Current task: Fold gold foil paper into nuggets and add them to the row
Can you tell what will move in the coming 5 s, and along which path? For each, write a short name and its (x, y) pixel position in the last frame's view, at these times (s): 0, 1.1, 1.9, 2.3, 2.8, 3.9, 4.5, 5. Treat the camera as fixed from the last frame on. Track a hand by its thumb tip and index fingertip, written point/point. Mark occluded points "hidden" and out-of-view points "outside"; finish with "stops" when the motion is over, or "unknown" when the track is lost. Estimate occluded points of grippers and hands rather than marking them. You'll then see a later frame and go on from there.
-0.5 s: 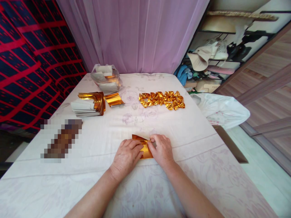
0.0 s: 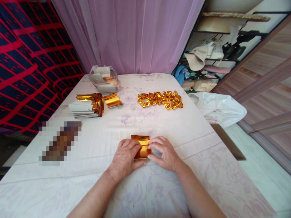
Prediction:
left hand: (146, 162)/(143, 148) (139, 149)/(141, 145) (148, 163)/(147, 149) (148, 163)/(147, 148) (148, 164)/(147, 148) (148, 163)/(147, 148) (147, 164)/(146, 149) (143, 163)/(144, 150)
right hand: (149, 154)/(148, 150) (149, 143)/(149, 146) (147, 142)/(149, 144) (148, 142)/(150, 144) (148, 141)/(150, 144) (150, 144)/(148, 145) (151, 146)/(148, 144) (151, 146)/(148, 144)

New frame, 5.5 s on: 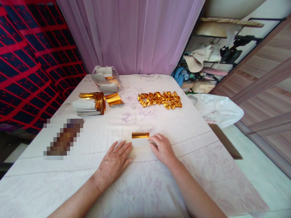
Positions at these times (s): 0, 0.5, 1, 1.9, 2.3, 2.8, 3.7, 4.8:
left hand: (131, 158)/(133, 148) (136, 144)/(135, 139) (136, 144)/(137, 140) (137, 145)/(139, 143) (135, 144)/(138, 140) (136, 143)/(136, 144) (137, 144)/(139, 143) (137, 139)/(135, 150)
right hand: (151, 143)/(148, 141) (154, 140)/(150, 139) (153, 137)/(148, 138) (152, 138)/(151, 140) (151, 137)/(151, 141) (151, 139)/(149, 142) (151, 137)/(148, 141) (148, 135)/(147, 130)

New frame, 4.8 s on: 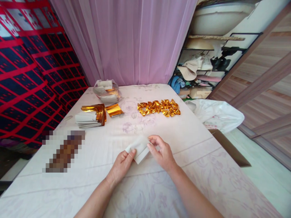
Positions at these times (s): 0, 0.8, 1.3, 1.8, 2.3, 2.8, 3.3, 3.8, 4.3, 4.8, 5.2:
left hand: (137, 150)/(136, 161) (145, 165)/(144, 152) (143, 161)/(143, 152) (143, 162)/(143, 154) (145, 164)/(141, 155) (136, 152)/(138, 146) (143, 164)/(144, 153) (143, 165)/(144, 154) (143, 165)/(144, 153) (143, 165)/(144, 154) (143, 168)/(143, 155)
right hand: (149, 144)/(148, 140) (149, 146)/(149, 144) (150, 161)/(144, 153) (147, 159)/(145, 154) (147, 153)/(147, 155) (148, 148)/(149, 151) (148, 148)/(149, 149) (149, 149)/(147, 147) (147, 150)/(146, 148) (151, 150)/(146, 148) (150, 150)/(146, 148)

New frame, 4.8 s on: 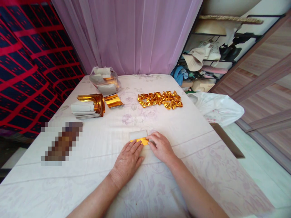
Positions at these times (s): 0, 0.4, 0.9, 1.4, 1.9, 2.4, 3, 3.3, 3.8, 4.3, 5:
left hand: (143, 156)/(144, 146) (142, 159)/(142, 147) (133, 160)/(134, 149) (129, 154)/(133, 150) (134, 154)/(138, 148) (137, 149)/(137, 148) (136, 148)/(136, 149) (137, 148)/(136, 149) (136, 148)/(135, 150) (136, 147)/(135, 146) (135, 147)/(135, 145)
right hand: (150, 142)/(146, 140) (150, 142)/(145, 140) (150, 142)/(145, 139) (150, 142)/(145, 140) (140, 150)/(136, 148) (139, 150)/(137, 149) (143, 148)/(142, 151) (143, 146)/(144, 150) (143, 146)/(145, 150) (143, 146)/(145, 150) (147, 147)/(146, 149)

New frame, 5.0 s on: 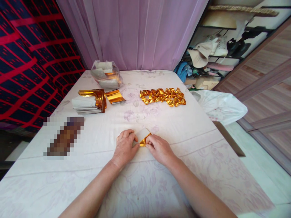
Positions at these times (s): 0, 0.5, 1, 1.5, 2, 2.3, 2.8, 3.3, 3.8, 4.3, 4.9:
left hand: (137, 143)/(137, 142) (136, 143)/(136, 140) (142, 149)/(144, 145) (145, 142)/(141, 142) (139, 144)/(139, 142) (140, 143)/(139, 142) (140, 144)/(139, 141) (141, 143)/(139, 141) (140, 143)/(139, 141) (139, 143)/(139, 141) (134, 141)/(139, 139)
right hand: (149, 144)/(148, 146) (149, 144)/(148, 146) (155, 143)/(148, 142) (154, 145)/(147, 140) (147, 145)/(145, 146) (145, 149)/(144, 149) (146, 143)/(146, 146) (146, 142)/(146, 146) (147, 141)/(146, 145) (147, 142)/(146, 144) (145, 146)/(142, 143)

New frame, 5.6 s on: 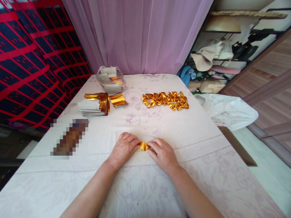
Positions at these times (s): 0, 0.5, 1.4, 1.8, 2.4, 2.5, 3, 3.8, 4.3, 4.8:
gold foil sheet with white back: (144, 146) (145, 143) (145, 141) (146, 142) (147, 142) (148, 142) (146, 141) (144, 136) (142, 139) (139, 138)
left hand: (140, 145)/(141, 144) (141, 144)/(142, 145) (140, 142)/(139, 142) (141, 142)/(144, 140) (140, 143)/(145, 139) (142, 143)/(145, 142) (146, 146)/(146, 141) (139, 143)/(144, 134) (136, 144)/(140, 136) (138, 150)/(139, 139)
right hand: (148, 148)/(146, 146) (151, 143)/(151, 146) (150, 139)/(152, 143) (154, 139)/(152, 142) (154, 142)/(152, 143) (154, 142)/(152, 144) (158, 145)/(152, 142) (152, 147)/(146, 141) (146, 146)/(142, 143) (143, 148)/(138, 146)

